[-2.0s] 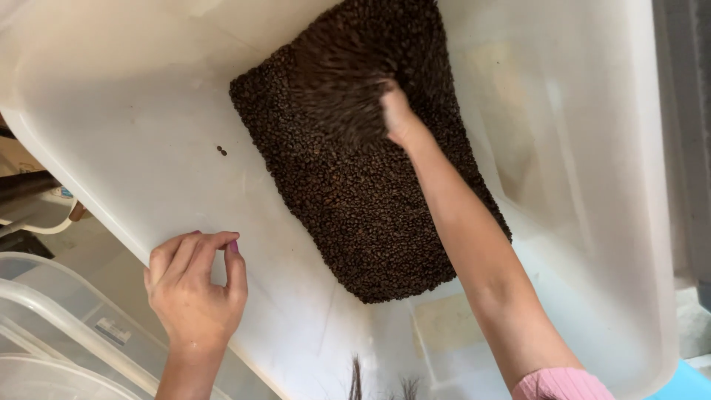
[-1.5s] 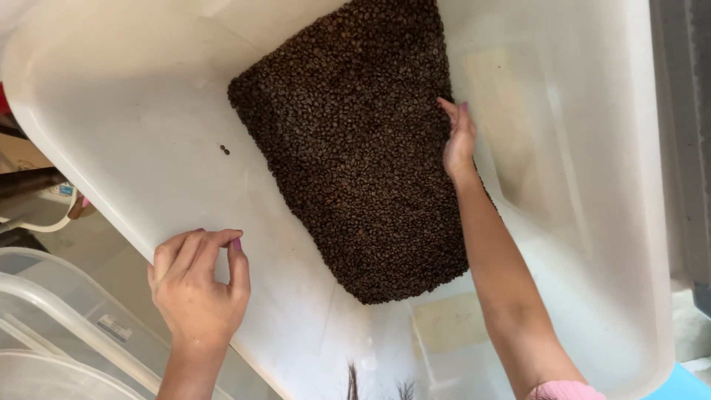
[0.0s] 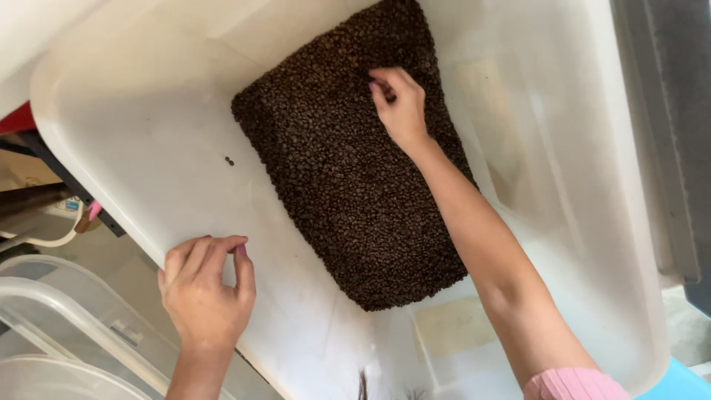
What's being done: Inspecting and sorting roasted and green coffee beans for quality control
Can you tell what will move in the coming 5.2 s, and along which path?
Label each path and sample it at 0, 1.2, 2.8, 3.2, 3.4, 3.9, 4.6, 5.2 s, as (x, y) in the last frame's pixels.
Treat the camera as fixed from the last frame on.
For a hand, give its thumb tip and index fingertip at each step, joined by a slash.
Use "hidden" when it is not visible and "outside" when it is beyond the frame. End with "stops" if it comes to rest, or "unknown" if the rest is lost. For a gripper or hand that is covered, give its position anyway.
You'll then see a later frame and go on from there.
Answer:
roasted coffee beans: (355, 161) (365, 187) (365, 187) (355, 180) (359, 176) stops
right hand: (375, 86)/(371, 76) (398, 123)/(390, 121) outside (475, 225)/(487, 216) (464, 229)/(465, 233) (405, 196)/(384, 187) (475, 218)/(479, 214) (460, 199)/(456, 199)

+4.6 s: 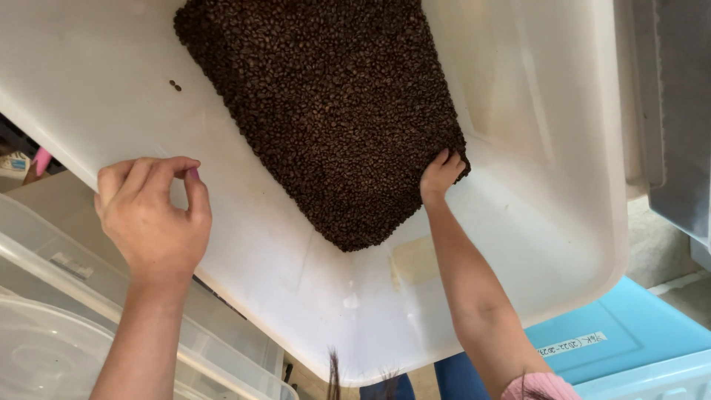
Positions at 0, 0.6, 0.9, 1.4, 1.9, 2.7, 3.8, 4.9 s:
roasted coffee beans: (328, 111) (329, 108) (329, 110) (334, 112) (334, 114) (340, 126) (343, 119) (342, 108)
right hand: (449, 151)/(454, 149) (433, 129)/(430, 132) (396, 60)/(380, 61) (427, 167)/(432, 175) (390, 192)/(389, 199) (361, 171)/(344, 173) (404, 173)/(384, 169) (382, 200)/(381, 206)

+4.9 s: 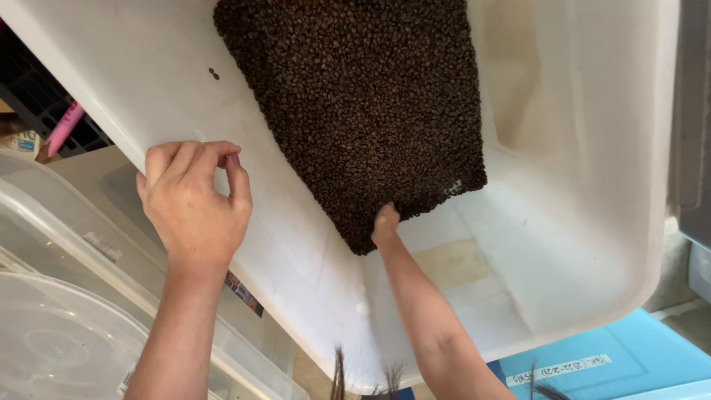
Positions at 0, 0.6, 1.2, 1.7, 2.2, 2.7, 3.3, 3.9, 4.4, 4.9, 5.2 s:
roasted coffee beans: (361, 111) (364, 106) (368, 96) (370, 104) (369, 116) (377, 114) (370, 109) (370, 103) (374, 102) (366, 107) (360, 111)
right hand: (393, 205)/(391, 212) (368, 124)/(345, 121) (430, 136)/(419, 129) (417, 142)/(398, 138) (435, 24)/(409, 8) (481, 163)/(475, 155) (435, 37)/(416, 26) (438, 143)/(442, 135) (374, 181)/(360, 187) (402, 28)/(374, 18) (370, 18)/outside

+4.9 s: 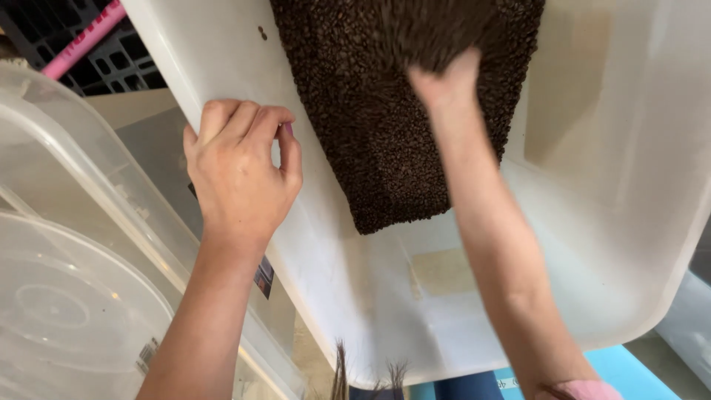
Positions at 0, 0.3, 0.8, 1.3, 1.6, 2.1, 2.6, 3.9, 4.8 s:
roasted coffee beans: (402, 102) (399, 107) (408, 92) (405, 64) (390, 98) (412, 51) (409, 58) (413, 73) (427, 101)
left hand: (275, 127)/(287, 128) (276, 127)/(288, 128) (279, 127)/(291, 128) (283, 124)/(290, 119) (291, 129)/(293, 119) (281, 126)/(286, 116) (272, 122)/(281, 119) (278, 120)/(289, 118) (279, 120)/(294, 113)
right hand: (459, 28)/(429, 12) (439, 11)/outside (337, 102)/(325, 77) (381, 140)/(386, 132) (285, 24)/(276, 6) (346, 108)/(346, 91) (420, 164)/(423, 156) (386, 162)/(391, 144) outside

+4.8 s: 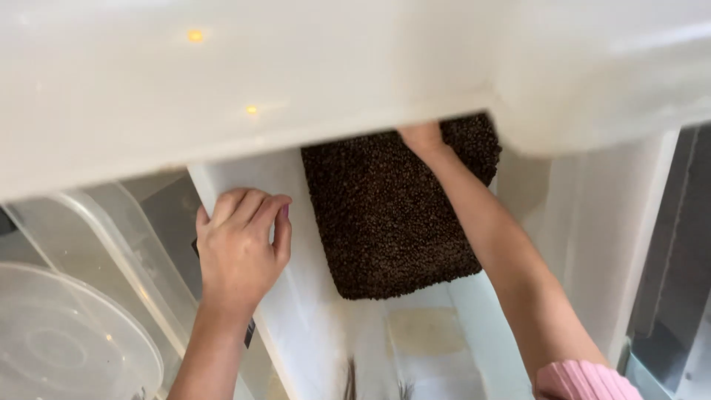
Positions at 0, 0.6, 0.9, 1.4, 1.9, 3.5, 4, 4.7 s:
white plastic bin lid: (333, 67) (333, 67) (333, 67) (333, 67) hidden hidden hidden (456, 375)
roasted coffee beans: (398, 200) (389, 175) (390, 175) (389, 174) (393, 183) outside hidden hidden
right hand: (390, 101)/(390, 82) (359, 106)/(359, 99) (360, 109)/(358, 103) (359, 110)/(357, 103) (377, 138)/(376, 138) outside outside outside

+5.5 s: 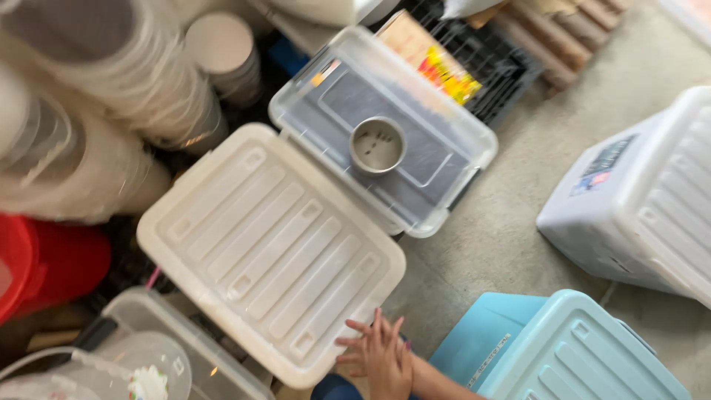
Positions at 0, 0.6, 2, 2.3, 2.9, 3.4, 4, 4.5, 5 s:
left hand: (389, 347)/(376, 323) outside unknown
right hand: (398, 335)/(382, 309) outside outside outside outside outside outside outside outside

